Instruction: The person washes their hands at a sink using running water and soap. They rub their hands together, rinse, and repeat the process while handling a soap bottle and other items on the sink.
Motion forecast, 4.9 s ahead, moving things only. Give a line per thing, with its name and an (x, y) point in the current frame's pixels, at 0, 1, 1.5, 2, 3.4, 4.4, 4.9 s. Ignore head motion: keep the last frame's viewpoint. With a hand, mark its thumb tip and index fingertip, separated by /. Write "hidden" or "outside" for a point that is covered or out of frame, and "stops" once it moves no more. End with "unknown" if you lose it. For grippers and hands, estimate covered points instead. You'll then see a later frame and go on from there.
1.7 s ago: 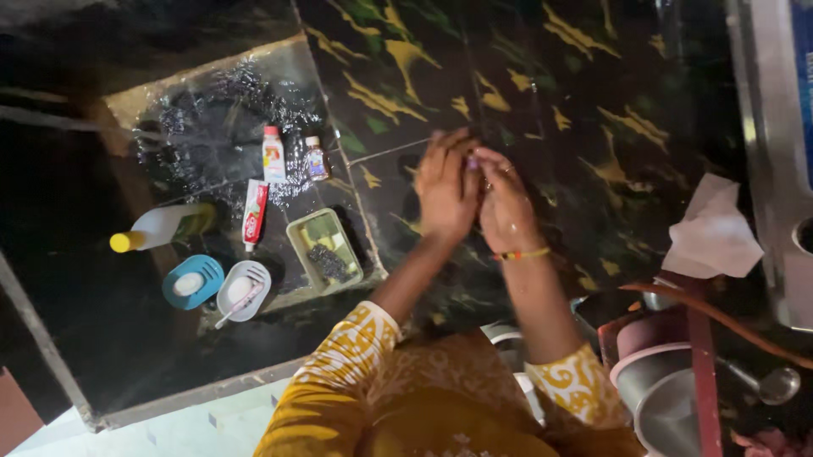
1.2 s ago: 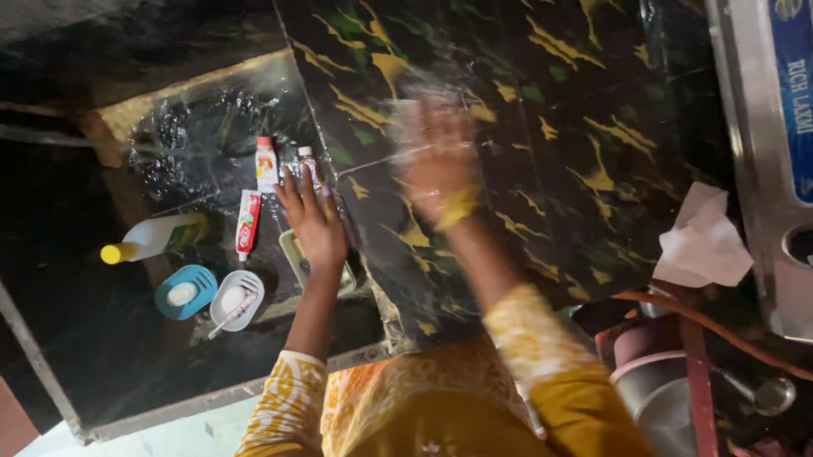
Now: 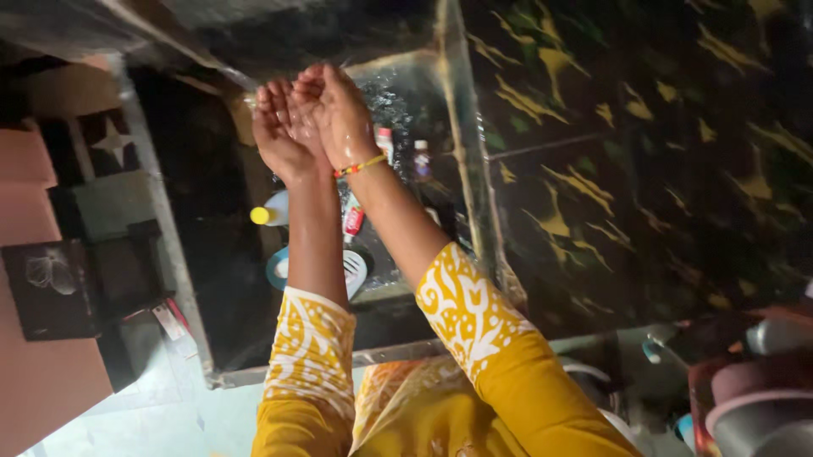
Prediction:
small brown bottle with white cap: (422, 160) (422, 160) (422, 160) hidden hidden (416, 195) (406, 192)
left hand: (258, 113)/(269, 93) (507, 152)/(525, 166) (616, 301)/(643, 270) (496, 134)/(487, 100) (422, 167)/(409, 159) (429, 204)/(416, 178) (652, 199)/(674, 160)
right hand: (332, 73)/(315, 79) (561, 161)/(553, 165) (685, 208)/(678, 202) (522, 221)/(534, 191) (420, 88)/(413, 89) (593, 176)/(594, 183) (693, 173)/(695, 165)

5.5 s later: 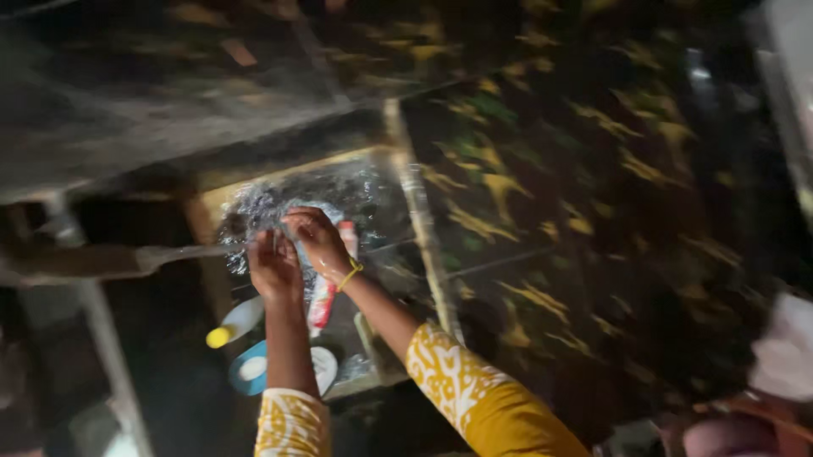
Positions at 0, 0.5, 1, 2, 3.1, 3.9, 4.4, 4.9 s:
left hand: (269, 229)/(276, 220) (195, 243)/(209, 235) (447, 251)/(465, 260) (483, 168)/(471, 131) (206, 265)/(229, 266) (479, 169)/(463, 131) (337, 204)/(319, 189) (422, 243)/(408, 212)
right hand: (296, 224)/(288, 212) (260, 206)/(258, 217) (493, 241)/(488, 244) (630, 82)/(661, 56) (273, 217)/(274, 226) (546, 157)/(569, 121) (604, 62)/(632, 31) (514, 207)/(513, 177)

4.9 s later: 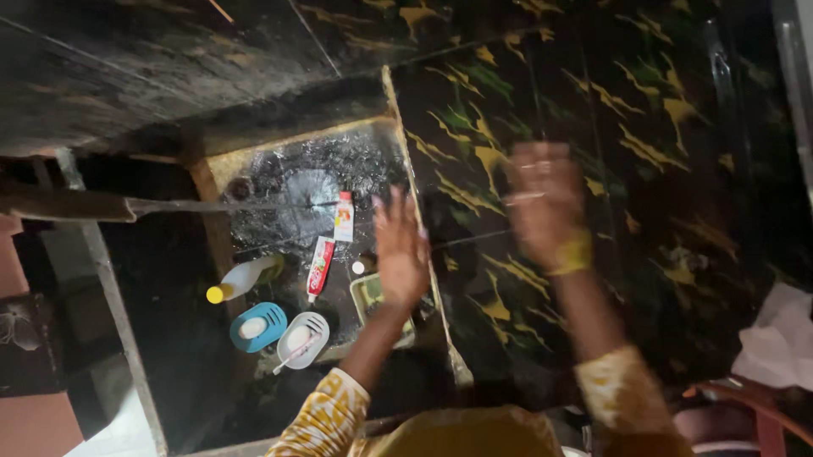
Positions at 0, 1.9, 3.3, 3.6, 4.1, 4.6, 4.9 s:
floor cleaner bottle with yellow cap: (245, 277) (245, 277) hidden (273, 306) (273, 295) (273, 258) (272, 240)
left hand: (421, 232)/(408, 199) (288, 163)/(298, 156) unknown
right hand: (523, 200)/(524, 168) (331, 174)/(313, 167) (295, 295)/(286, 278) (302, 303)/(281, 285) (247, 219)/(243, 193) unknown

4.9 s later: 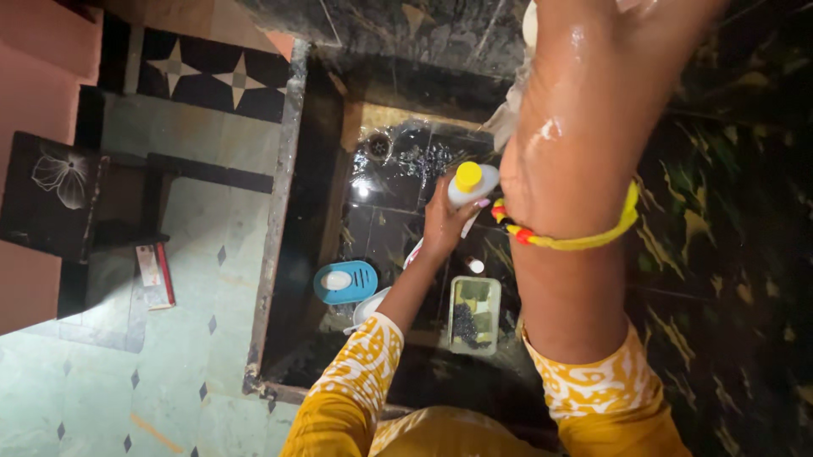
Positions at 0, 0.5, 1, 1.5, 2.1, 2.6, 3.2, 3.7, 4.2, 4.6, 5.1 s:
floor cleaner bottle with yellow cap: (471, 187) (486, 176) (474, 192) (468, 185) (454, 171) (467, 197) (476, 212) (416, 165) (420, 162) (425, 176) (454, 173)
left hand: (485, 202)/(460, 170) (496, 195)/(474, 158) (492, 204)/(479, 163) (487, 201)/(469, 168) (427, 159)/(446, 152) (471, 162)/(458, 148) (459, 146)/(455, 141) (441, 174)/(409, 163) (436, 169)/(399, 159) (433, 182)/(409, 168) (453, 180)/(444, 166)
right hand: outside (581, 110)/(575, 73) (476, 141)/(480, 138) (474, 146)/(483, 131) (458, 213)/(478, 183) (457, 239)/(483, 209) (476, 239)/(487, 211) (454, 164)/(458, 157) (469, 184)/(479, 176) (496, 174)/(494, 173) (470, 170)/(482, 158)

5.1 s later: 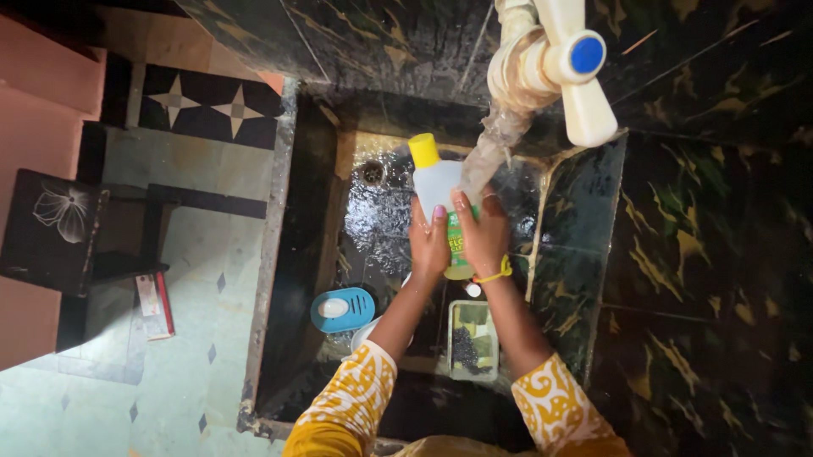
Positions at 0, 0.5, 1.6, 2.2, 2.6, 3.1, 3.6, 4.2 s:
floor cleaner bottle with yellow cap: (442, 203) (465, 233) (434, 198) (438, 216) (455, 203) (454, 217) (476, 215) (481, 259)
white tap handle with blue centre: (583, 57) (583, 57) (583, 57) (583, 57) (583, 57) (583, 57) (583, 57) (536, 82)
left hand: (442, 207)/(433, 194) (473, 195)/(454, 167) (460, 179)/(444, 179) (469, 201)/(454, 201) (476, 193)/(464, 179) (428, 169)/(448, 171) (427, 204)/(419, 190) (567, 155)/(561, 56)
right hand: (457, 199)/(468, 186) (454, 253)/(481, 232) (468, 208)/(469, 188) (453, 180)/(443, 181) (470, 193)/(453, 190) (439, 252)/(455, 206) (457, 231)/(473, 199) (457, 258)/(474, 224)

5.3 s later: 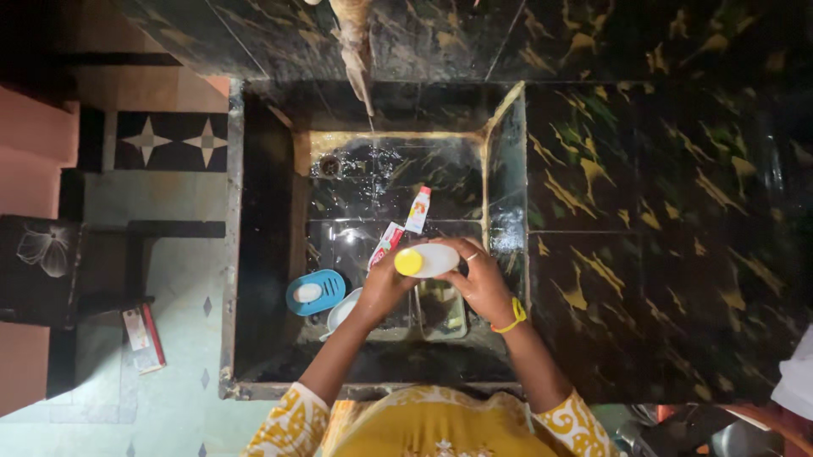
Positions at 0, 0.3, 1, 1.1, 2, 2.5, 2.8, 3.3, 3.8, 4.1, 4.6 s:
floor cleaner bottle with yellow cap: (429, 260) (513, 231) (609, 16) (607, 18) (585, 31) stops
small brown bottle with white cap: (420, 246) (420, 246) (420, 246) (420, 246) (420, 246) (441, 246) (434, 240) (399, 212) (400, 147) (399, 133) (394, 118)
left hand: (418, 275)/(418, 242) (475, 240)/(483, 209) (541, 96)/(539, 69) (537, 98)/(534, 73) (421, 292)/(418, 284) (391, 256)/(391, 249) (399, 268)/(399, 262) (417, 249)/(404, 219) (437, 171)/(417, 159) (438, 156)/(418, 144) (433, 147)/(412, 133)
right hand: (439, 274)/(440, 242) (494, 240)/(510, 201) (558, 99)/(587, 78) (556, 98)/(586, 76) (433, 278)/(433, 274) (447, 255)/(455, 231) (442, 248)/(451, 227) (419, 232)/(418, 210) outside outside outside

